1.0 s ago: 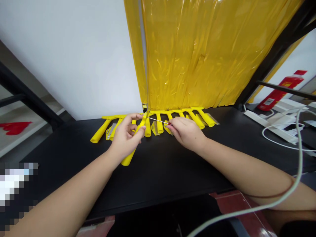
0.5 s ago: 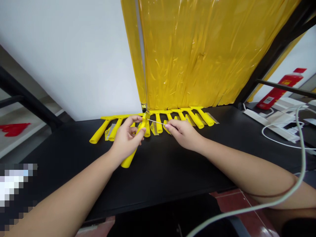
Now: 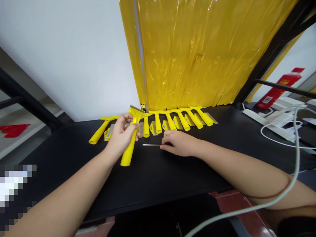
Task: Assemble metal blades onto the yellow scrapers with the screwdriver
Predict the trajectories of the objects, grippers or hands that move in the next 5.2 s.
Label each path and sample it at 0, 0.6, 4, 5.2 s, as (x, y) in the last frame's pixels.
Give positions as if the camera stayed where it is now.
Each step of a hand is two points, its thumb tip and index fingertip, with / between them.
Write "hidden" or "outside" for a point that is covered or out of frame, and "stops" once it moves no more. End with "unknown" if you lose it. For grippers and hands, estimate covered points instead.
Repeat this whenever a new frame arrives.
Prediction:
yellow scraper with blade: (132, 136) (144, 138) hidden (210, 112)
yellow scraper handle: (202, 116) (202, 116) (198, 89) (141, 137)
left hand: (140, 125)/(133, 119) (145, 123)/(142, 126) (127, 165)/(134, 166) (151, 133)/(151, 135)
right hand: (161, 147)/(164, 148) (153, 147)/(154, 138) (198, 99)/(196, 98) (208, 117)/(209, 118)

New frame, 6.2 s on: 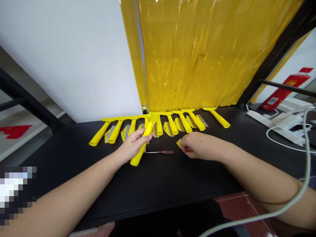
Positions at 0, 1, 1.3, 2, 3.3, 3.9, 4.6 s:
yellow scraper handle: (143, 140) (143, 141) (143, 141) (143, 141) (143, 140) (151, 138) (152, 140)
yellow clamp plate: (180, 144) (169, 149) (173, 150) (171, 151) (176, 136) (179, 141) (179, 141)
left hand: (153, 137)/(153, 137) (154, 137)/(154, 138) (154, 137)/(154, 138) (154, 137)/(153, 138) (151, 136)/(152, 133) (150, 144)/(152, 138) (147, 146)/(154, 137)
right hand: (190, 151)/(189, 155) (180, 151)/(176, 149) (180, 144)/(175, 145) (178, 157)/(173, 150) (185, 139)/(179, 136) (182, 147)/(182, 146) (183, 146)/(184, 146)

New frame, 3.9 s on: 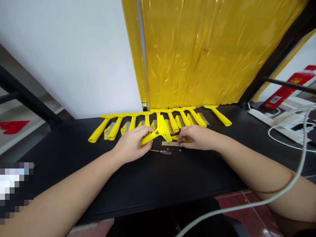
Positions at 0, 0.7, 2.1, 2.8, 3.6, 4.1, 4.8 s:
yellow scraper handle: (151, 136) (152, 137) (159, 143) stops
yellow clamp plate: (180, 138) (180, 138) hidden hidden (181, 138) (188, 123) (171, 141)
left hand: (150, 141)/(153, 135) (147, 144)/(154, 134) (154, 148)/(164, 139) (151, 152)/(174, 147) (151, 148)/(168, 138) (150, 148)/(161, 138) (155, 147)/(164, 138)
right hand: (182, 144)/(183, 144) (183, 144)/(184, 143) (172, 135)/(174, 127) (172, 137)/(173, 129) (187, 142)/(186, 139) (183, 127)/(182, 123) (169, 139)/(173, 132)

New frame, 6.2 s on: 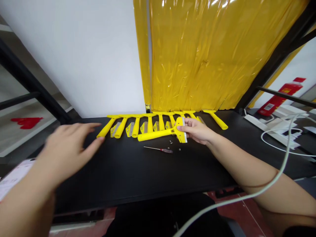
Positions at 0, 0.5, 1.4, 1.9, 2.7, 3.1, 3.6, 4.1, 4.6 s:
yellow scraper handle: (162, 134) (165, 140) (155, 134) (158, 137) (165, 147) (164, 147) (156, 135) stops
yellow clamp plate: (180, 130) (173, 140) (165, 131) (167, 136) (174, 147) (175, 147) (164, 133) stops
flat metal blade: (185, 130) (178, 139) (169, 132) (171, 136) (178, 147) (179, 148) (168, 134) (168, 134) (168, 131)
left hand: (112, 138)/(112, 126) (161, 148)/(169, 140) (153, 141)/(161, 135) (154, 144)/(164, 139) (153, 154)/(171, 150) (153, 153)/(170, 149) (151, 143)/(160, 136) stops
right hand: (175, 130)/(176, 126) (169, 140)/(169, 136) (176, 143)/(175, 145) (183, 150)/(182, 152) (171, 139)/(176, 132) (169, 140)/(174, 133) (172, 140)/(171, 142) (171, 147)/(173, 148) (166, 143)/(169, 142)

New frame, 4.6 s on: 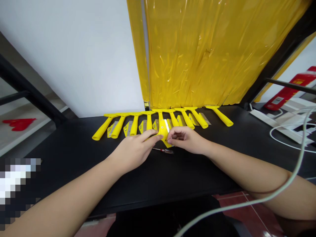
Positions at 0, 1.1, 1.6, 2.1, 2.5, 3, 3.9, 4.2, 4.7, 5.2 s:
yellow scraper handle: (156, 136) (156, 141) (146, 140) (140, 143) (142, 145) (147, 150) (144, 148) (141, 144) stops
small red-handled screwdriver: (162, 150) (162, 150) (162, 150) (162, 150) (162, 150) (162, 150) (163, 151) (168, 148) (178, 123) (177, 124)
yellow clamp plate: (165, 133) (168, 138) (160, 126) (156, 122) (159, 124) (162, 128) (159, 126) (153, 122) (149, 120) (150, 120)
flat metal blade: (168, 130) (173, 138) (164, 124) (158, 116) (161, 119) (165, 123) (162, 122) (155, 117) (152, 115) (152, 115)
small metal screw: hidden hidden (172, 139) (171, 134) (171, 129) (168, 133) hidden hidden (155, 123) (156, 123)
left hand: (151, 144)/(161, 137) (148, 149)/(167, 146) (152, 139)/(158, 129) (149, 132)/(150, 122) (152, 134)/(151, 126) (157, 139)/(156, 131) (154, 136)/(152, 130) (152, 131)/(148, 126) (149, 130)/(144, 123) (150, 130)/(145, 124)
right hand: (166, 143)/(169, 142) (166, 142)/(170, 137) (174, 139)/(169, 140) (174, 139)/(172, 142) (172, 131)/(172, 132) (169, 134)/(171, 136) (165, 157)/(165, 153) (173, 150)/(173, 149) (182, 127)/(183, 125) (181, 127)/(182, 126)

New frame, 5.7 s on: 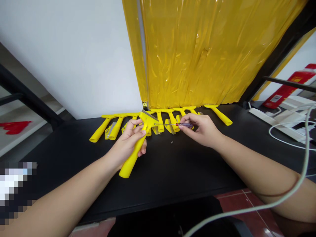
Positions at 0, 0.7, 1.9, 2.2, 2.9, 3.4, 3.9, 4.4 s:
small red-handled screwdriver: (176, 124) (177, 125) (174, 125) (174, 126) (174, 125) (175, 126) (174, 129) (172, 132)
flat metal blade: (150, 116) (151, 116) (152, 116) (151, 116) (151, 116) (151, 116) (153, 117) (155, 120)
left hand: (148, 132)/(143, 125) (148, 132)/(143, 125) (148, 134)/(144, 130) (148, 133)/(143, 129) (148, 132)/(143, 128) (148, 133)/(143, 128) (149, 135)/(145, 131) (148, 140)/(149, 130)
right hand: (180, 128)/(182, 126) (180, 129)/(182, 128) (176, 127)/(179, 130) (175, 131)/(176, 128) (176, 126)/(180, 133) (176, 127)/(178, 131) (173, 126)/(181, 136) (173, 131)/(174, 137)

